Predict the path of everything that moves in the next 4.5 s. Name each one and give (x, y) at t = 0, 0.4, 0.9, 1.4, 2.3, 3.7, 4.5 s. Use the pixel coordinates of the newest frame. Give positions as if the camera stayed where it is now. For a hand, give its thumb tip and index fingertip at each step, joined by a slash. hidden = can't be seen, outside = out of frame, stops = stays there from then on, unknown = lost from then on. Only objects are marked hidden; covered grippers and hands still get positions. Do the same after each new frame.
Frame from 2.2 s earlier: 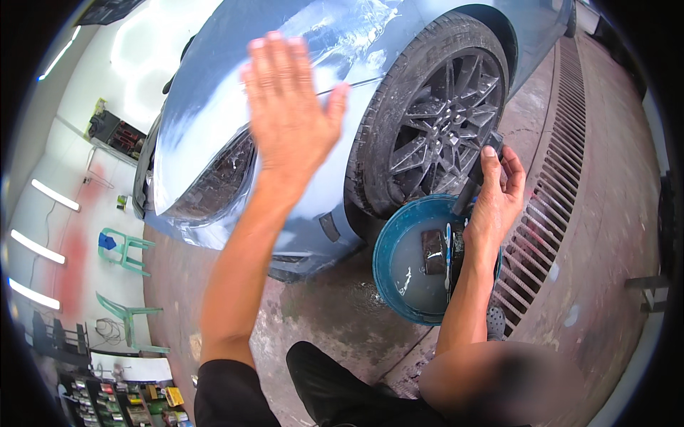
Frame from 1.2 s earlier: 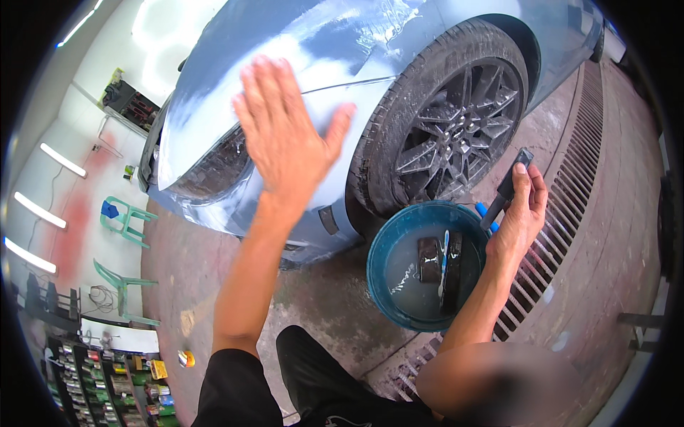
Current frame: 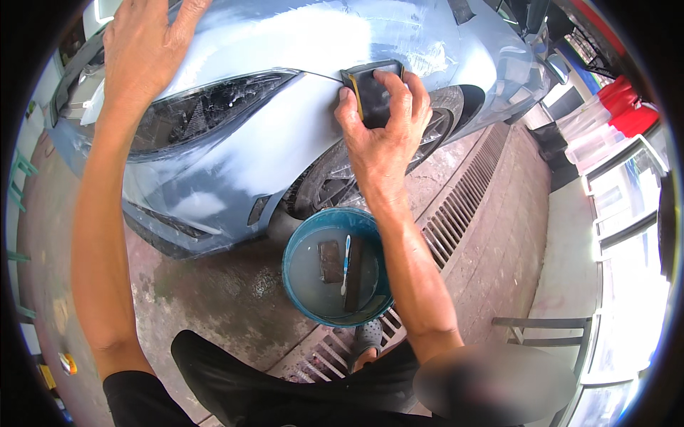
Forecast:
black sanding block with yellow edges: (374, 94) (351, 91) (354, 90) (372, 92) (354, 184) (265, 45) (271, 43)
left hand: outside outside outside outside (327, 204)/(339, 162) (253, 84)/(313, 48) (264, 63)/(318, 54)
right hand: (339, 98)/(372, 72) (317, 94)/(357, 70) (318, 92)/(355, 67) (341, 93)/(376, 72) (341, 177)/(357, 188) (330, 178)/(328, 177) (322, 180)/(320, 179)

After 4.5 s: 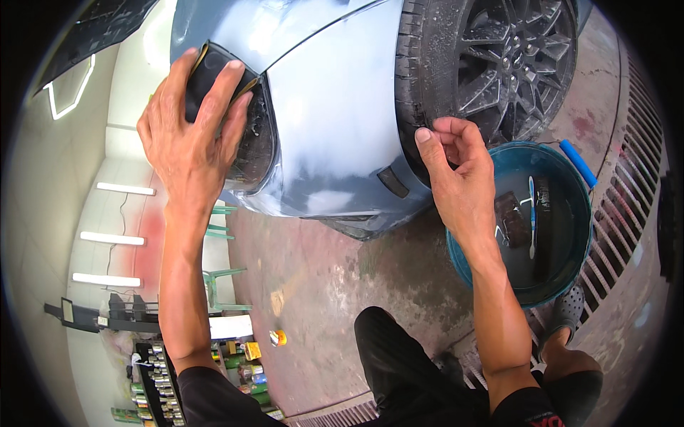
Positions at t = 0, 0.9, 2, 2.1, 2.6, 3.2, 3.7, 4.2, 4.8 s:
black sanding block with yellow edges: (218, 88) (240, 50) (257, 38) (241, 55) (250, 41) (252, 43) (356, 164) (417, 251) (408, 281)
left hand: (248, 88)/(251, 53) (259, 71)/(265, 37) (269, 62)/(257, 18) (263, 71)/(247, 28) (266, 60)/(252, 18) (265, 62)/(254, 19) (277, 22)/outside (436, 267)/(420, 237) (420, 293)/(405, 270)
right hand: (419, 131)/(432, 127) (429, 124)/(442, 118) (389, 116)/(434, 64) (397, 113)/(444, 64) (399, 110)/(447, 63) (415, 116)/(457, 82) (429, 119)/(446, 122) (521, 213)/(526, 222) (265, 69)/(259, 13)

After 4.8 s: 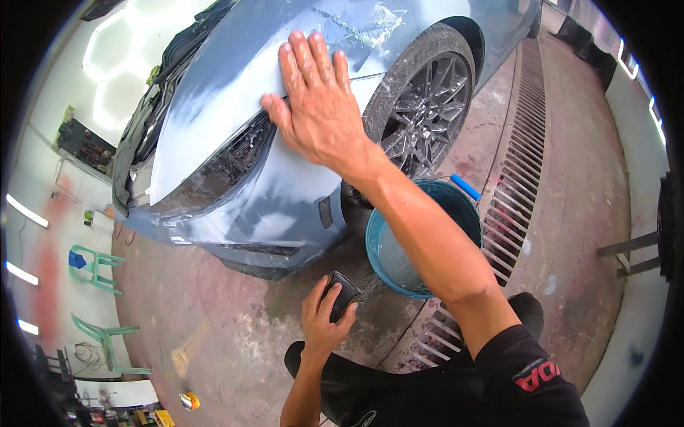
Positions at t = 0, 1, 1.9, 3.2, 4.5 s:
black sanding block with yellow edges: (340, 296) (362, 291) (399, 240) (270, 80) (224, 102)
left hand: (352, 305)/(338, 286) (372, 301)/(360, 281) (402, 255)/(402, 236) (288, 89)/(293, 59) (246, 115)/(249, 84)
right hand: (273, 98)/(287, 54) (276, 103)/(301, 46) (431, 164)/(426, 164) (397, 163)/(394, 163) (400, 160)/(397, 159)

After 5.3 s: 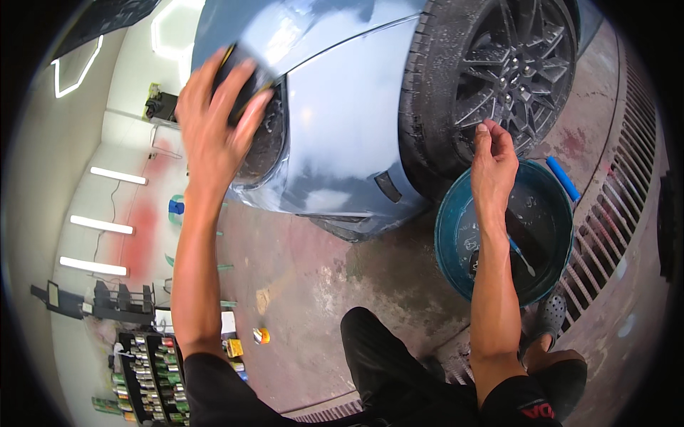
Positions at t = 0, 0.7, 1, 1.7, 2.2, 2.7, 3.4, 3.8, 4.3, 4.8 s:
black sanding block with yellow edges: (240, 83) (230, 99) (229, 110) (248, 85) (281, 17) (315, 99) (363, 30) (362, 5) outside outside
left hand: (273, 89)/(257, 56) (264, 96)/(249, 64) (264, 101)/(247, 72) (275, 85)/(261, 55) (305, 37)/outside (332, 118)/(311, 70) (370, 58)/(361, 11) (373, 25)/outside (394, 23)/outside (405, 13)/outside
right hand: (480, 122)/(481, 119) (485, 127)/(487, 125) (488, 129)/(490, 128) (481, 128)/(482, 126) (477, 123)/(478, 120) (480, 128)/(480, 125) (482, 124)/(482, 121) (479, 121)/(477, 117) (480, 112)/(478, 111) (476, 108)/(475, 106)

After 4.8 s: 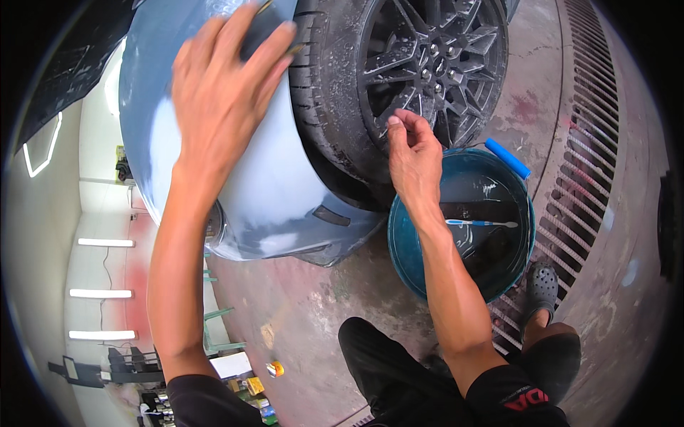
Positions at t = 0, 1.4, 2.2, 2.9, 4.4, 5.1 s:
black sanding block with yellow edges: (265, 35) (248, 71) (273, 3) (274, 0) hidden (440, 227)
left hand: (282, 61)/(293, 33) (263, 75)/(276, 42) (267, 33)/(285, 0) (277, 27)/outside (444, 260)/(444, 237) (460, 230)/(440, 216)
right hand: (392, 119)/(396, 114) (405, 112)/(409, 109) (389, 112)/(393, 109) (390, 119)/(394, 117) (166, 204)/(151, 163) (193, 237)/(172, 217)

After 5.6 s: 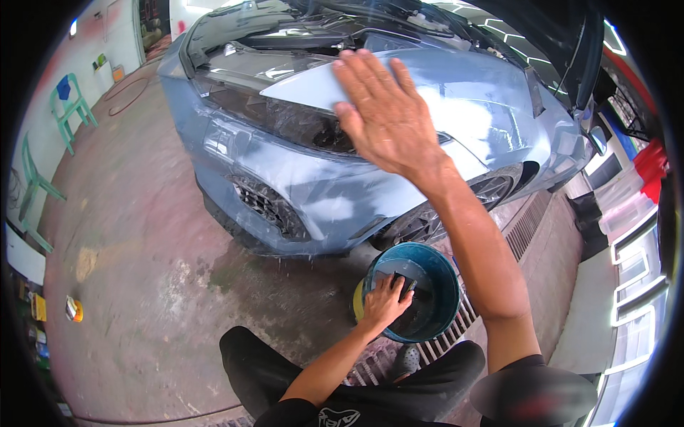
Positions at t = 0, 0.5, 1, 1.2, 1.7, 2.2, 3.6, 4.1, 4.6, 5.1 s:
black sanding block with yellow edges: (400, 287) (369, 254) (317, 72) (340, 65) (323, 71) (319, 76) (378, 64) (356, 81) (270, 91) (274, 97)
left hand: (410, 292)/(400, 277) (380, 264)/(369, 238) (324, 89)/(327, 51) (344, 83)/(350, 48) (347, 87)/(352, 54) (342, 92)/(344, 57) (379, 79)/(377, 48) (362, 97)/(350, 58) (288, 104)/(279, 68) (287, 107)/(277, 71)
right hand: (344, 103)/(342, 62) (350, 97)/(350, 57) (455, 204)/(464, 186) (442, 233)/(451, 225) (429, 250)/(439, 256) stops

